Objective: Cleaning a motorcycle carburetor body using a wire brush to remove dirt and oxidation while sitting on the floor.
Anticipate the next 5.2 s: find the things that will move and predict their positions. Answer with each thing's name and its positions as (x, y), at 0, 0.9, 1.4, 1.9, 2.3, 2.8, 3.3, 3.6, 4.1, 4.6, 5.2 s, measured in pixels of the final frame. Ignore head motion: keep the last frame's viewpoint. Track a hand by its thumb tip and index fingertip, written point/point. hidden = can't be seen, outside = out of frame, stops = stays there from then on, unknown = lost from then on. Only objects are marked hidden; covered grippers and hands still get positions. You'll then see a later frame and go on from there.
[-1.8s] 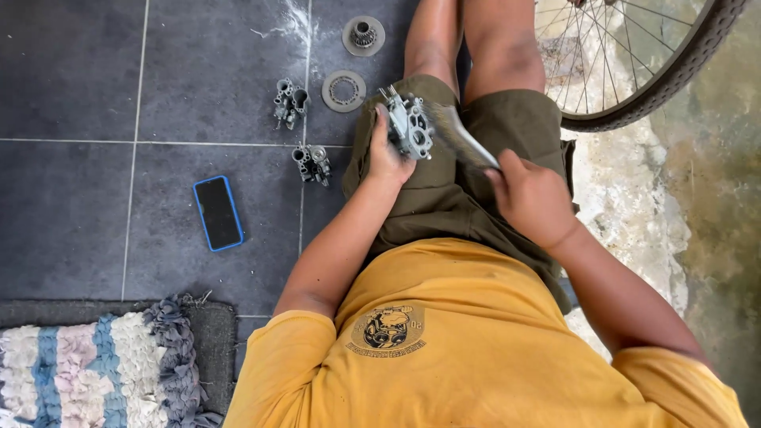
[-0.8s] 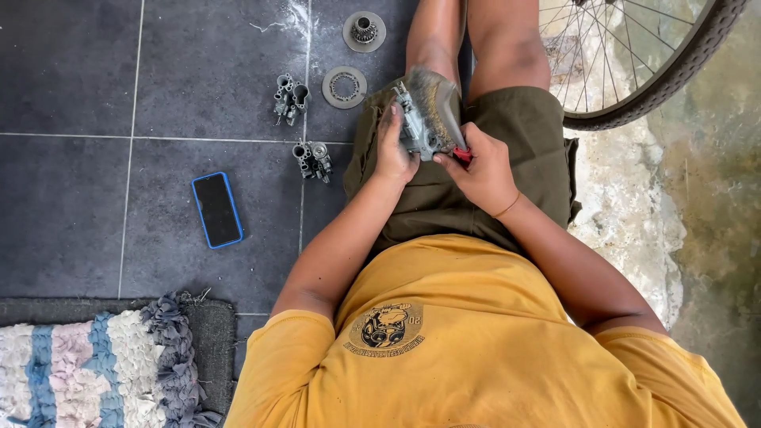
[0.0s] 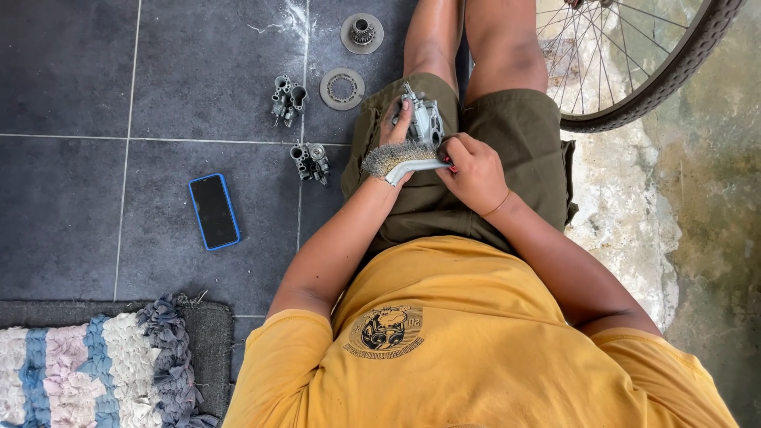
silver carburetor body: (421, 119) (417, 125) (410, 125) (419, 121) (421, 121) (422, 115) (413, 112) (408, 111) (421, 119) (417, 123) (417, 104)
wire brush with red handle: (410, 163) (477, 112) (435, 137) (461, 130) (466, 131) (445, 147) (424, 145) (426, 131) (505, 103) (451, 129) (421, 140)
left hand: (422, 96)/(415, 89) (396, 103)/(409, 95) (406, 95)/(400, 90) (407, 87)/(398, 87) (404, 91)/(400, 87) (430, 91)/(411, 89) (426, 112)/(403, 97) (414, 124)/(383, 101) (415, 92)/(399, 81) (413, 89)/(398, 82) (422, 95)/(421, 88)
right hand: (442, 158)/(448, 158) (465, 155)/(474, 165) (432, 160)/(455, 162) (437, 155)/(448, 150) (441, 150)/(455, 154) (450, 158)/(470, 161) (449, 162)/(453, 143) (449, 160)/(452, 119) (482, 140)/(493, 108) (437, 157)/(451, 142) (450, 158)/(451, 136)

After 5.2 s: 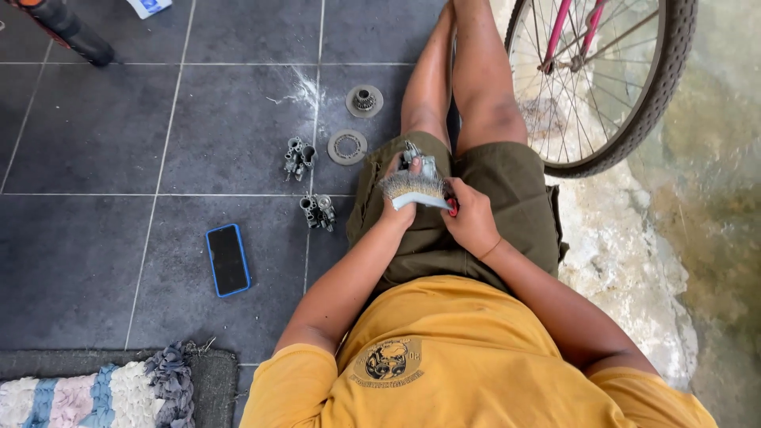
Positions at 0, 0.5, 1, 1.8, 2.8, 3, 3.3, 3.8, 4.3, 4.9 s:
silver carburetor body: (415, 164) (423, 173) (425, 178) (413, 180) stops
wire brush with red handle: (420, 194) (438, 193) (456, 182) (638, 194) (650, 195) (572, 181) (428, 198) (412, 224) (434, 196) (432, 168)
left hand: (419, 157)/(418, 152) (424, 166)/(416, 153) (431, 154)/(411, 150) (389, 160)/(410, 156) (387, 161)/(408, 156) (385, 161)/(410, 157) (376, 160)/(403, 157) (383, 163)/(411, 160) (389, 162)/(416, 162) (384, 160)/(408, 161)
right hand: (446, 209)/(445, 190) (449, 211)/(451, 187) (450, 209)/(452, 190) (599, 221)/(611, 202) (598, 219)/(606, 207) (570, 221)/(584, 187) (456, 219)/(454, 203) (439, 220)/(439, 201) (466, 197)/(474, 195) (455, 186)/(462, 181)

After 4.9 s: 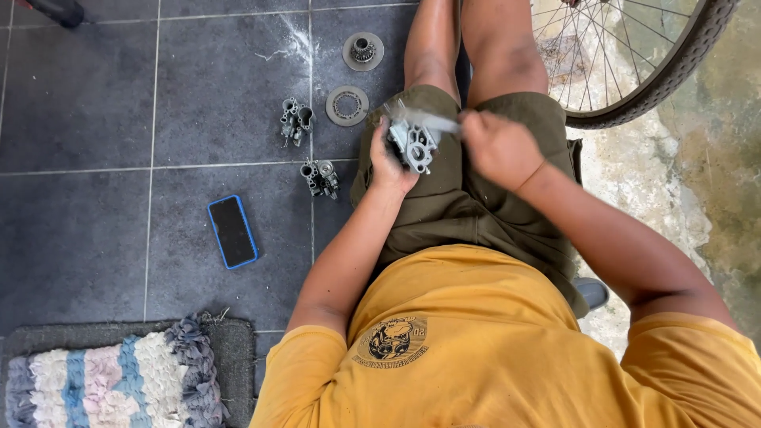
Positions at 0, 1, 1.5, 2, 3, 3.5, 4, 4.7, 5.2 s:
wire brush with red handle: (433, 122) (427, 185) (450, 133) (418, 173) (462, 147) (419, 164) (410, 170) (448, 170) (449, 158)
left hand: (381, 115)/(409, 114) (397, 109)/(420, 111) (388, 118)/(412, 115) (380, 114)/(409, 110) (385, 112)/(413, 109) (382, 115)/(409, 112) (386, 115)/(410, 112) stops
right hand: (460, 142)/(468, 135) (451, 184)/(449, 136) (464, 154)/(463, 103) (446, 172)/(444, 123) (482, 159)/(482, 108) (441, 168)/(443, 115) (437, 173)/(435, 128) (465, 175)/(470, 136) (471, 169)/(495, 162)

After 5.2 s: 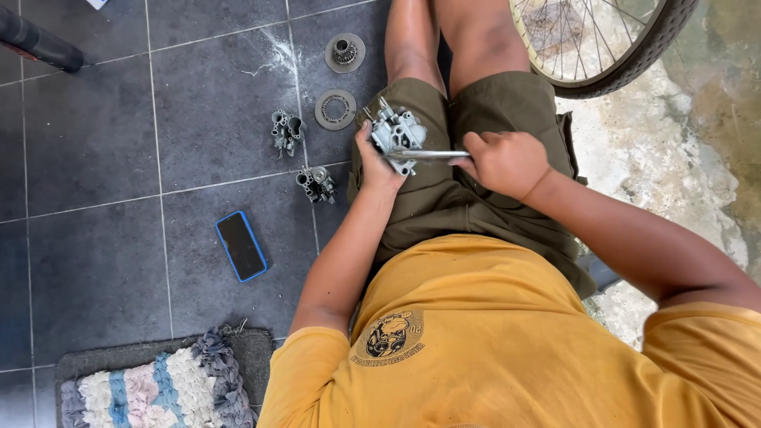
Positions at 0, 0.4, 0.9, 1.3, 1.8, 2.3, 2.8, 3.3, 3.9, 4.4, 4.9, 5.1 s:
wire brush with red handle: (433, 155) (426, 162) (424, 174) (414, 168) (394, 179) (418, 166) (459, 137) (467, 113) (467, 164) (499, 146) (443, 178) (427, 191)
left hand: (371, 119)/(396, 113) (372, 121)/(396, 114) (372, 121)/(396, 115) (371, 122)/(395, 116) (374, 117)/(398, 111) (374, 115)/(398, 110) (370, 112)/(396, 106) (365, 114)/(391, 105) (361, 123)/(387, 112) (356, 128)/(387, 114) (378, 128)/(399, 118) (373, 125)/(403, 115)
right hand: (456, 162)/(480, 152) (450, 165)/(467, 161) (448, 175)/(470, 168) (439, 175)/(460, 163) (424, 175)/(448, 162) (440, 169)/(464, 156) (477, 145)/(502, 136) (482, 123)/(509, 112) (488, 169)/(508, 155) (532, 147)/(555, 142) (474, 167)/(479, 155) (466, 168)/(471, 157)

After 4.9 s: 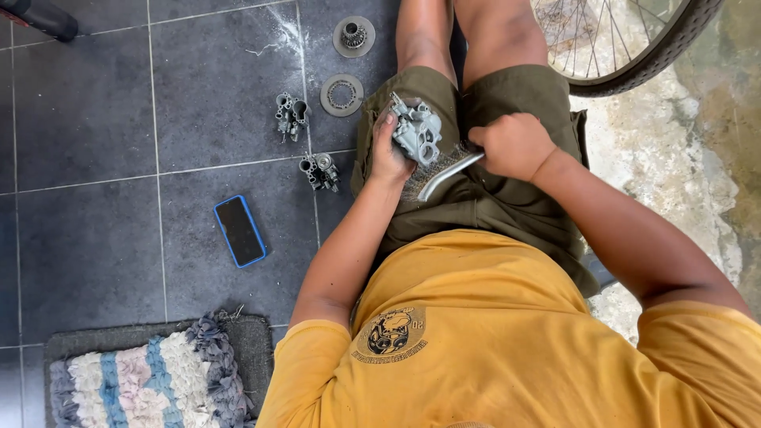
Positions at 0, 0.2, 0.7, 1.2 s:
wire brush with red handle: (448, 170) (432, 183) (455, 164) (447, 173)
right hand: (481, 161)/(487, 149) (474, 161)/(479, 151) (491, 142)/(497, 135) (487, 145)/(490, 144)

